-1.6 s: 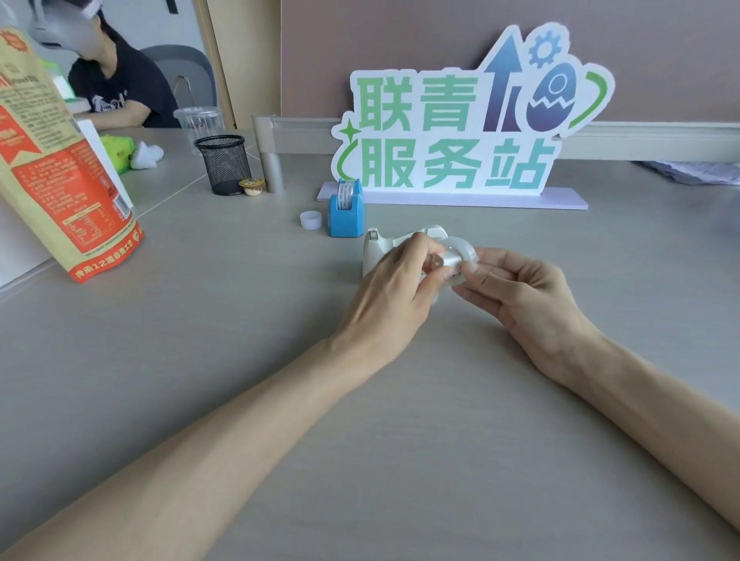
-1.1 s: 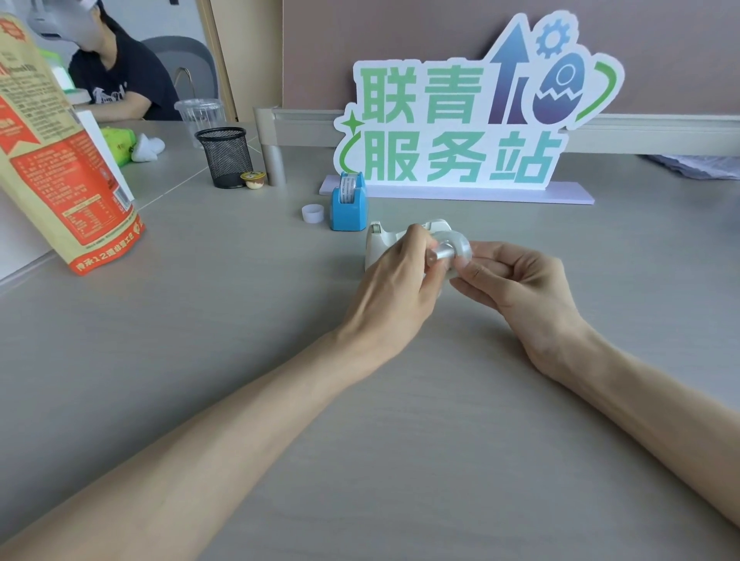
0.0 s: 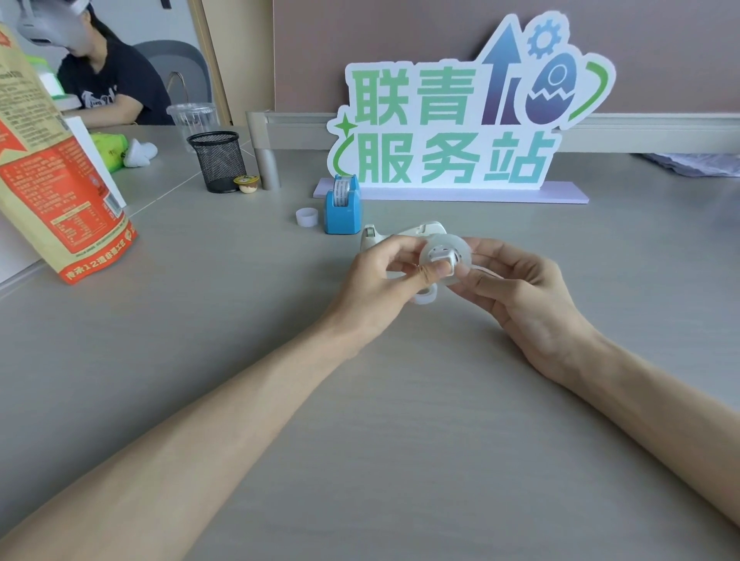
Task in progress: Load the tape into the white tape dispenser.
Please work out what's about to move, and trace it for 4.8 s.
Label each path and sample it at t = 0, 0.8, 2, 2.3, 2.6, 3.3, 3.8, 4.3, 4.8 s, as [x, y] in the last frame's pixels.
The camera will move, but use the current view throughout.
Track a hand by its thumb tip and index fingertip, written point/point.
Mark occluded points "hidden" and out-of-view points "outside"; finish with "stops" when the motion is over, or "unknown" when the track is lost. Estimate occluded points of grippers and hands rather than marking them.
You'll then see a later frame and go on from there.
clear tape roll: [445, 257] [438, 263] [438, 257] [446, 268] [454, 257] [455, 258] [459, 240] [427, 219] [431, 214]
small white tape spindle: [445, 260] [436, 267] [438, 263] [447, 272] [454, 256] [455, 257] [459, 242] [427, 221] [431, 217]
left hand: [448, 262]/[441, 252] [431, 269]/[427, 262] [432, 270]/[427, 247] [426, 280]/[436, 263] [431, 276]/[437, 233] [432, 268]/[426, 262] [412, 253]/[411, 254] [393, 228]/[396, 227] [389, 226]/[393, 226]
right hand: [459, 270]/[448, 250] [447, 278]/[448, 253] [471, 251]/[446, 267] [469, 256]/[467, 266] [467, 264]/[457, 258] [466, 269]/[452, 261] [475, 248]/[471, 237] [449, 222]/[444, 205] [452, 219]/[447, 201]

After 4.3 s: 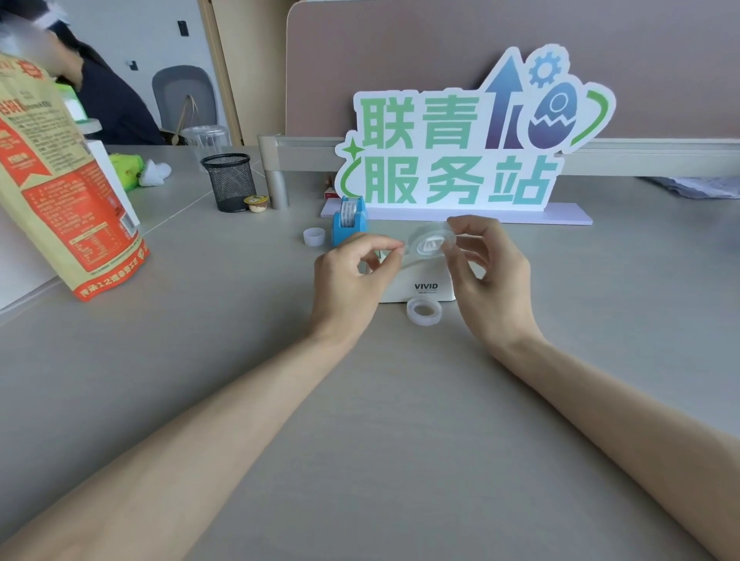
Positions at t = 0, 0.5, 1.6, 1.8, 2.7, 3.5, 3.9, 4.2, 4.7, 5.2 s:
clear tape roll: [431, 242] [436, 237] [430, 253] [431, 251] [428, 255] [421, 257] stops
small white tape spindle: [431, 244] [436, 239] [430, 254] [432, 252] [429, 256] [422, 260] hidden hidden hidden hidden
left hand: [398, 250]/[401, 249] [394, 248]/[398, 248] [398, 251]/[402, 253] [403, 252]/[405, 258] [400, 256]/[402, 260] [384, 253]/[388, 255] [334, 241]/[342, 241] [328, 247]/[334, 249] [338, 263]/[341, 268] [352, 277]/[351, 279]
right hand: [453, 245]/[449, 228] [456, 242]/[451, 224] [455, 250]/[433, 229] [461, 251]/[437, 227] [444, 256]/[426, 236] [420, 271]/[417, 227] stops

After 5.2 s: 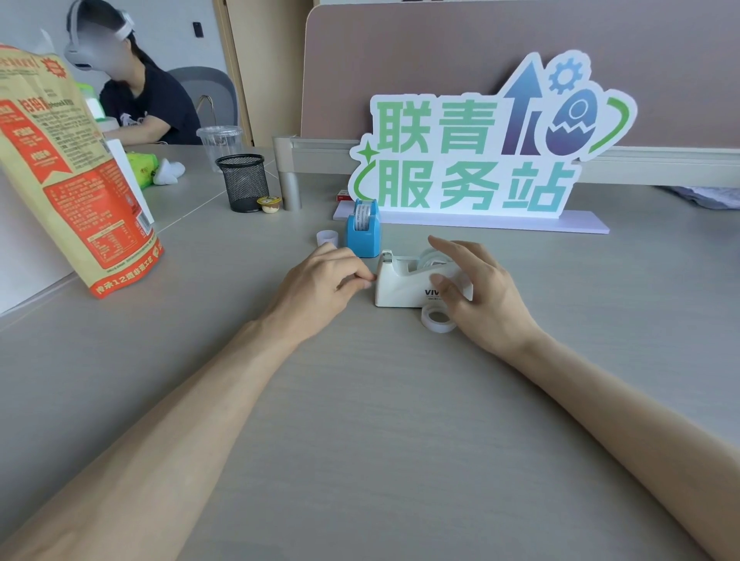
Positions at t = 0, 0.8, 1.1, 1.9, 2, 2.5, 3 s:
clear tape roll: [435, 264] [428, 261] [427, 256] [425, 220] stops
white tape dispenser: [417, 285] [425, 282] [432, 278] [427, 233] stops
thin whitish tape ring: [438, 317] [438, 317] [438, 317] [438, 317] [438, 317] [442, 333] [467, 259]
left hand: [367, 281]/[366, 283] [389, 279]/[370, 293] [406, 271]/[399, 274] [420, 242]/[398, 247] [417, 245]/[397, 251] [383, 285]/[403, 276] [381, 286]/[401, 280]
right hand: [438, 277]/[432, 237] [443, 281]/[446, 245] [434, 289]/[433, 260] [439, 259]/[439, 260] [440, 258]/[439, 260] [423, 340]/[426, 302] [463, 258]/[475, 239]

